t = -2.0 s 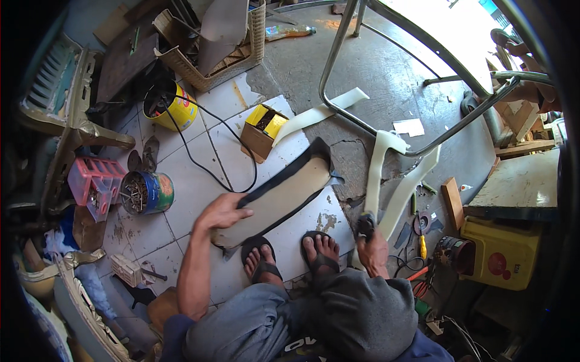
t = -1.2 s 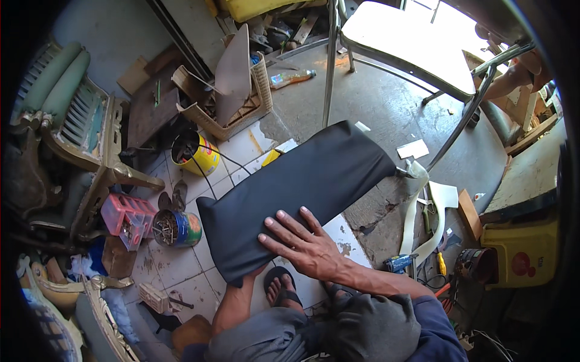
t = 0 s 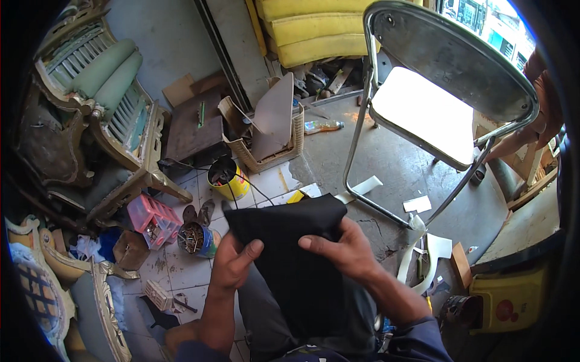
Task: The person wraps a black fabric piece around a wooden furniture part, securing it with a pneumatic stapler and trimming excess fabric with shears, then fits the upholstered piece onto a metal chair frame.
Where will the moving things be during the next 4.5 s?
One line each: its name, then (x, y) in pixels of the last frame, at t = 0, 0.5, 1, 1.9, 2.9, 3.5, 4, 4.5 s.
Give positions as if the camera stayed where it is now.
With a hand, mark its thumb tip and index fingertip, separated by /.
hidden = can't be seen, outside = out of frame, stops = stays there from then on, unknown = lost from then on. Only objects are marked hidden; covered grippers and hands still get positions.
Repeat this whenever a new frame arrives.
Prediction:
wooden panel covered in black fabric: (297, 262) (307, 279) (305, 281) (308, 288) (289, 302) (292, 304) (280, 300) (200, 326)
left hand: (259, 238)/(252, 207) (298, 263)/(284, 242) (307, 270)/(266, 255) (302, 276)/(302, 273) (294, 288)/(291, 290) (304, 290)/(316, 288) (291, 289)/(288, 297) (161, 327)/(187, 319)
right hand: (303, 242)/(301, 221) (305, 252)/(309, 243) (315, 232)/(308, 231) (301, 245)/(298, 239) (274, 261)/(275, 257) (293, 256)/(291, 249) (293, 332)/(303, 306) (245, 315)/(236, 291)

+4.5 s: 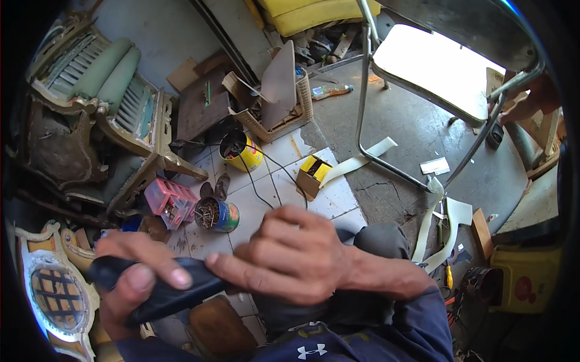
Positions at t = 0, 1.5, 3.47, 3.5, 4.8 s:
wooden panel covered in black fabric: (186, 285) (312, 228) (299, 211) (299, 212) (294, 251)
left hand: (140, 281)/(173, 277) (332, 246)/(331, 250) (333, 249)/(323, 261) (333, 249)/(323, 260) (335, 311)/(347, 304)
right hand: (240, 278)/(222, 249) (335, 284)/(330, 268) (402, 275)/(414, 265) (400, 271)/(412, 261) (361, 238)/(360, 221)

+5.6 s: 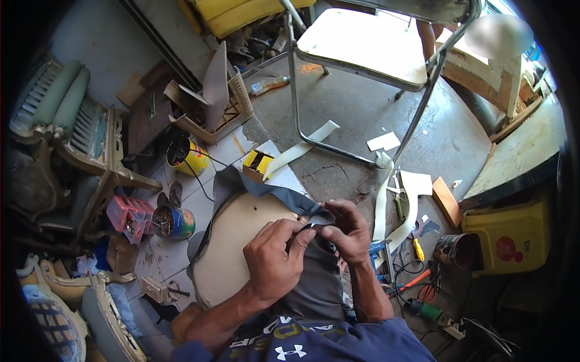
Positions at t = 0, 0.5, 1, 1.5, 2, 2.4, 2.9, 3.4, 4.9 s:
wooden panel covered in black fabric: (249, 249) (249, 247) (245, 257) stops
blue pneumatic stapler: (380, 253) (380, 253) (380, 253) (380, 253) (380, 253) (372, 251) (387, 223) (370, 218) (362, 232)
left hand: (311, 234)/(301, 232) (317, 236)/(306, 234) (304, 228)/(295, 223) (290, 212)/(281, 214) (285, 221)/(276, 225) (288, 224)/(278, 229) (286, 223)/(277, 226) (289, 225)/(284, 219) (276, 245)/(267, 238)
right hand: (322, 232)/(327, 201) (319, 222)/(317, 217) (311, 212)/(314, 214) (295, 204)/(299, 180) (346, 217)/(355, 205) (368, 264)/(385, 251) (382, 230)/(390, 228) (363, 230)/(366, 220) (373, 248)/(374, 230)

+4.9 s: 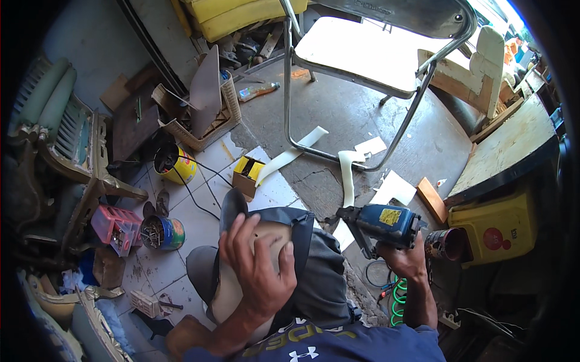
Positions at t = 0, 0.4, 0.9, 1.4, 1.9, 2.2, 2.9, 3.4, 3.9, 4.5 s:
wooden panel covered in black fabric: (260, 264) (258, 266) (264, 268) (272, 276) (277, 278) (273, 272) (265, 267) (261, 269) stops
blue pneumatic stapler: (381, 226) (371, 232) (365, 235) (376, 230) (371, 213) (383, 214) (351, 266) (347, 259) (337, 274) (337, 277)
left hand: (288, 248)/(278, 242) (312, 284)/(291, 275) (315, 291)/(300, 282) (323, 285)/(310, 263) (329, 279)/(317, 271) (317, 267)/(308, 267) (304, 256)/(294, 261) (305, 261)/(294, 263) (292, 267)/(284, 270) (289, 282)/(284, 279)
right hand: (378, 244)/(377, 228) (374, 249)/(372, 238) (371, 251)/(369, 240) (366, 250)/(367, 234) (327, 229)/(325, 215) (328, 221)/(326, 206) (351, 281)/(351, 258) (346, 277)/(347, 260) (337, 290)/(341, 276) (339, 293)/(345, 279)

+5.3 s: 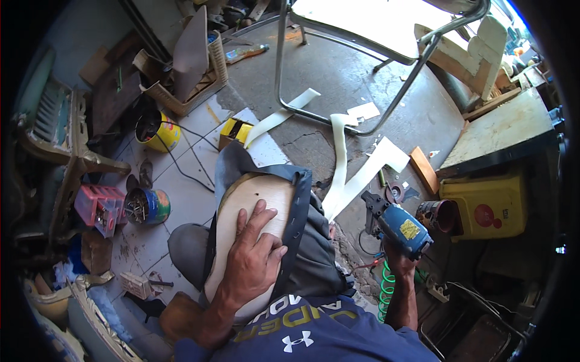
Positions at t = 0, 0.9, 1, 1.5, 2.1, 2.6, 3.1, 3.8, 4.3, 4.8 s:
blue pneumatic stapler: (398, 228) (329, 269) (326, 270) (388, 226) (417, 189) (390, 203) (380, 217) (384, 219) (378, 221) (383, 208)
right hand: (381, 239)/(387, 233) (335, 280)/(333, 254) (333, 282)/(331, 254) (362, 248)/(363, 233) (425, 191)/(413, 178) (373, 206)/(372, 212) (433, 219)/(434, 218) (386, 197)/(386, 194) (396, 206)/(394, 206) (405, 214)/(388, 217)

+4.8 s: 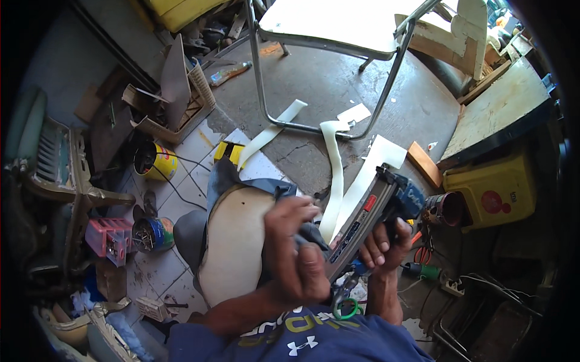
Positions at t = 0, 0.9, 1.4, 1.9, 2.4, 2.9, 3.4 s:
wooden panel covered in black fabric: (237, 240) (245, 239) (81, 224) (207, 235) (189, 270) (200, 279) (199, 284)
blue pneumatic stapler: (376, 217) (313, 277) (375, 240) (336, 282) stops
left hand: (318, 240)/(309, 209) (243, 192)/(229, 190) (81, 149)/(85, 117) (155, 164)/(179, 158) (180, 243)/(208, 202) (187, 259)/(209, 227) (200, 242)/(197, 244)
right hand: (400, 220)/(382, 227) (324, 295)/(316, 263) (374, 244)/(382, 231) (255, 254)/(256, 233) (192, 223)/(204, 212) (210, 215)/(217, 213) (195, 217)/(206, 216)

